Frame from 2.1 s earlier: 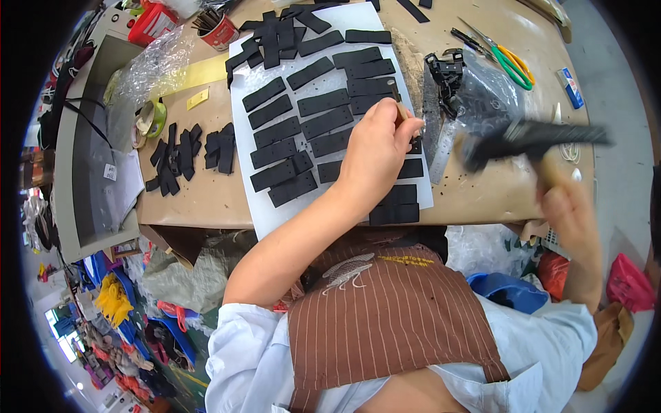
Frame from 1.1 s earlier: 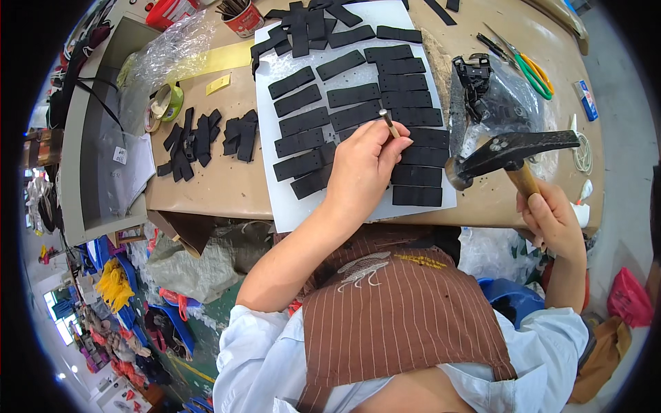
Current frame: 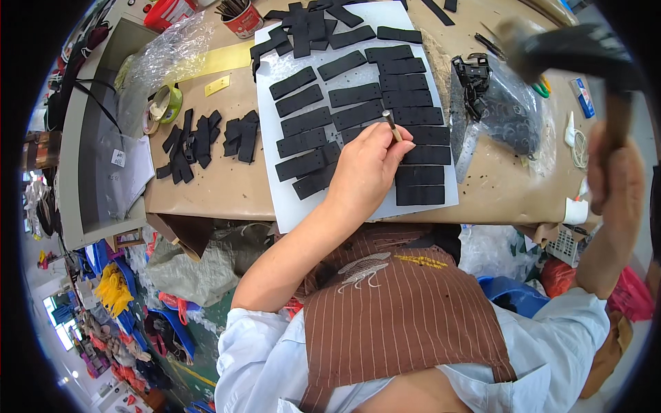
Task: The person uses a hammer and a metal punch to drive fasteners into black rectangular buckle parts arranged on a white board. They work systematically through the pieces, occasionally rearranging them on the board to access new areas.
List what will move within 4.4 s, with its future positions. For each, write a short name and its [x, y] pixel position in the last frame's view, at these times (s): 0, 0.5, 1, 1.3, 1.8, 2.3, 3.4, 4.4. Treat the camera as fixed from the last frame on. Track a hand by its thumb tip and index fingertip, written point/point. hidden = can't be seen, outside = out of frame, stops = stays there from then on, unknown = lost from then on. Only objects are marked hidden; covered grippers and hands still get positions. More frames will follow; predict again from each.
hammer with wooden handle: [617, 98] [613, 119] [596, 135] [647, 143] [630, 150] hidden [560, 143] [613, 211]
thin metal punch: [395, 130] [419, 112] [435, 128] [436, 128] [439, 125] [453, 142] [386, 149] [414, 165]
left hand: [405, 145]/[401, 142] [430, 130]/[425, 132] [443, 140]/[441, 138] [443, 140]/[440, 138] [450, 143]/[442, 137] [456, 156]/[443, 151] [398, 160]/[401, 157] [411, 177]/[407, 169]
right hand: [626, 148]/[591, 143] [610, 163]/[580, 169] [601, 171]/[576, 173] [650, 176]/[620, 158] [612, 186]/[587, 179] unknown

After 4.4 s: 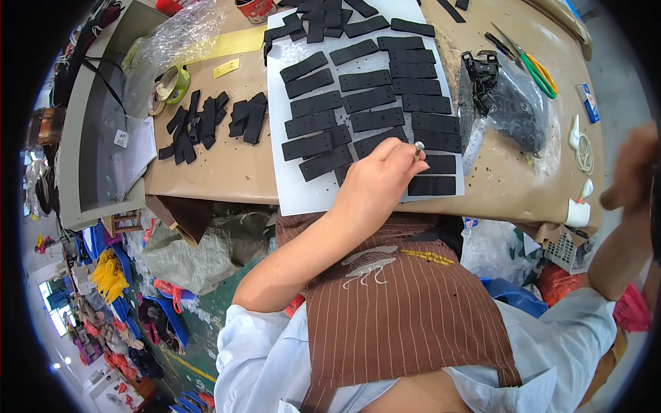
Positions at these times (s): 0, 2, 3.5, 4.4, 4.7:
hammer with wooden handle: [618, 196] hidden [614, 221] [532, 172] [588, 169]
thin metal punch: [419, 153] [461, 153] [410, 162] [412, 180] [450, 153]
left hand: [416, 165]/[412, 157] [456, 166]/[447, 160] [414, 178]/[410, 172] [417, 184]/[404, 180] [453, 168]/[445, 166]

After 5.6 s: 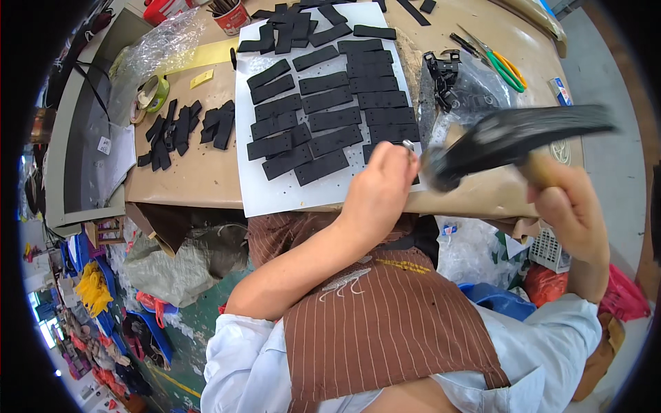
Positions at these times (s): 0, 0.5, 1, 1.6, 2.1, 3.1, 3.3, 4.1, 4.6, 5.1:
hammer with wooden handle: [532, 163] [531, 152] [530, 146] [503, 139] stops
thin metal punch: [409, 150] [423, 158] [384, 139] [341, 151] [314, 145] [122, 141] [143, 134] [264, 111] [160, 150] [293, 113]
bunch of black strips: [336, 121] [336, 121] [336, 121] [344, 125] [326, 127] [180, 121] [163, 120] stops
small bunch of black strips: hidden hidden hidden [336, 71] [336, 71] [334, 76] [332, 79] [282, 100] [200, 126] [212, 119]
left hand: [418, 163]/[406, 162] [421, 170]/[412, 167] [394, 150]/[400, 157] [359, 194]/[322, 165] [327, 180]/[295, 165] [161, 133]/[141, 146] [239, 111]/[218, 96] [269, 129]/[262, 108] [185, 141]/[173, 145] [284, 126]/[269, 124]

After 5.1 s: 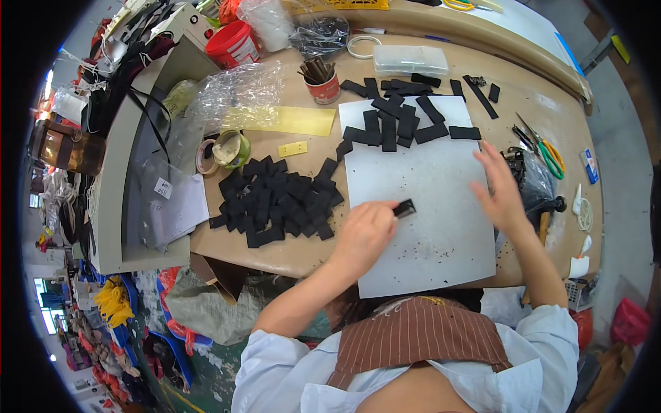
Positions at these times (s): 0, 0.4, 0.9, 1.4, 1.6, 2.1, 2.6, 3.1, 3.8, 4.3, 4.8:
thin metal punch: [401, 212] [272, 183] [344, 135] hidden hidden hidden hidden [388, 46] [319, 181] [276, 242] [284, 233]
loose bunch of black strips: [395, 122] [395, 122] [394, 121] [387, 121] [397, 123] [423, 209] stops
stacked bunch of black strips: [398, 88] [398, 88] [398, 88] [398, 88] [398, 88] [398, 88] [399, 88] [409, 67] [417, 144] stops
left hand: [390, 221]/[381, 221] [294, 191]/[281, 201] [349, 149]/[342, 150] [406, 178]/[394, 168] [392, 125]/[393, 101] [389, 189]/[377, 174] [386, 102]/[362, 83] [404, 87]/[390, 69] [348, 197]/[330, 189] [304, 242]/[290, 245] [314, 232]/[299, 234]
right hand: [471, 185]/[473, 155] [390, 279]/[367, 248] [432, 123]/[440, 90] [400, 131]/[402, 90] [404, 137]/[402, 103] [441, 168]/[440, 136] [415, 99]/[421, 81] [413, 86]/[397, 68] [391, 100]/[390, 94] [393, 108]/[372, 81] [407, 92]/[407, 88]

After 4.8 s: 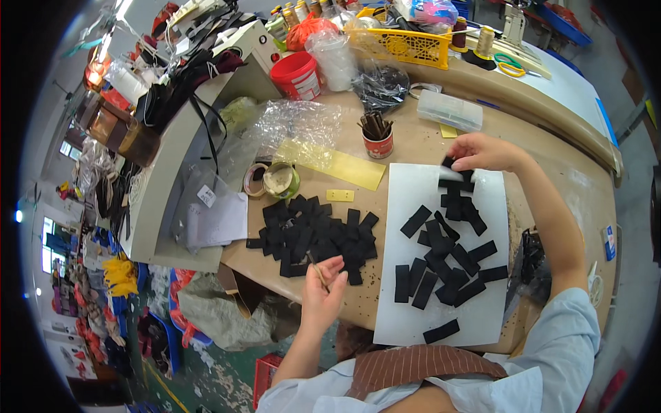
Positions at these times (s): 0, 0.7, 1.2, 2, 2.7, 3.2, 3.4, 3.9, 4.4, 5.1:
thin metal punch: [318, 272] [341, 290] [405, 291] [425, 278] [399, 259] [407, 285] [400, 285] [436, 256] [421, 271] [456, 288]
black rectangular strip: [493, 274] [493, 274] [493, 274] [493, 274] [493, 274] [493, 274] [493, 274] [490, 274] [483, 301] [493, 289]
black rectangular strip: [402, 284] [402, 284] [413, 277] [410, 324] [404, 327] stops
black rectangular strip: [424, 289] [424, 289] [424, 289] [424, 289] [417, 310] [409, 311] stops
black rectangular strip: hidden hidden hidden [414, 270] [414, 270] [414, 294] [410, 295] [402, 297] stops
black rectangular strip: hidden hidden hidden [453, 286] [453, 286] [451, 291] [449, 295] [449, 312] stops
black rectangular strip: hidden hidden hidden [470, 292] [471, 300] [476, 306] [478, 309] [485, 317] stops
black rectangular strip: hidden hidden hidden [476, 321] [484, 333] stops
black rectangular strip: [482, 251] [482, 251] [482, 251] [482, 251] [482, 251] [482, 251] [482, 251] [482, 251] [482, 251] [500, 274]
left hand: [346, 277]/[332, 276] [368, 298]/[353, 292] [387, 293]/[390, 292] [416, 300]/[418, 292] [413, 288]/[399, 279] [397, 298]/[414, 285] [398, 300]/[410, 285] [426, 270]/[424, 266] [425, 287]/[424, 272] [438, 298]/[438, 293]
right hand: [455, 161]/[455, 155] [415, 154]/[420, 143] [472, 290]/[457, 285] [468, 337]/[464, 326] [481, 305]/[478, 295] [466, 301]/[462, 290] [456, 305]/[455, 292] [498, 284]/[495, 277] [492, 304]/[485, 298] [508, 283]/[508, 274]

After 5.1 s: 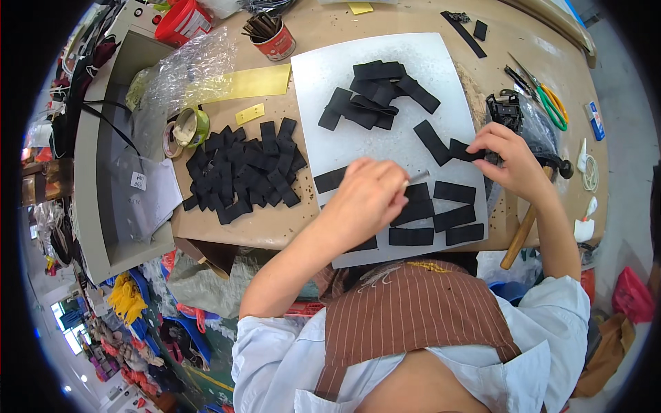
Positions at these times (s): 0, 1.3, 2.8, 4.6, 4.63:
thin metal punch: [412, 180] [368, 107] [357, 72] hidden hidden
black rectangular strip: [467, 152] [455, 193] stops
black rectangular strip: [433, 142] [448, 129] [452, 144] stops
left hand: [394, 197]/[389, 190] [366, 137]/[355, 129] [352, 97]/[349, 84] [333, 109]/[318, 111] [316, 109]/[305, 114]
right hand: [481, 163]/[478, 151] [464, 137]/[459, 123] [441, 89]/[437, 80] [443, 96]/[434, 78] [438, 98]/[430, 75]

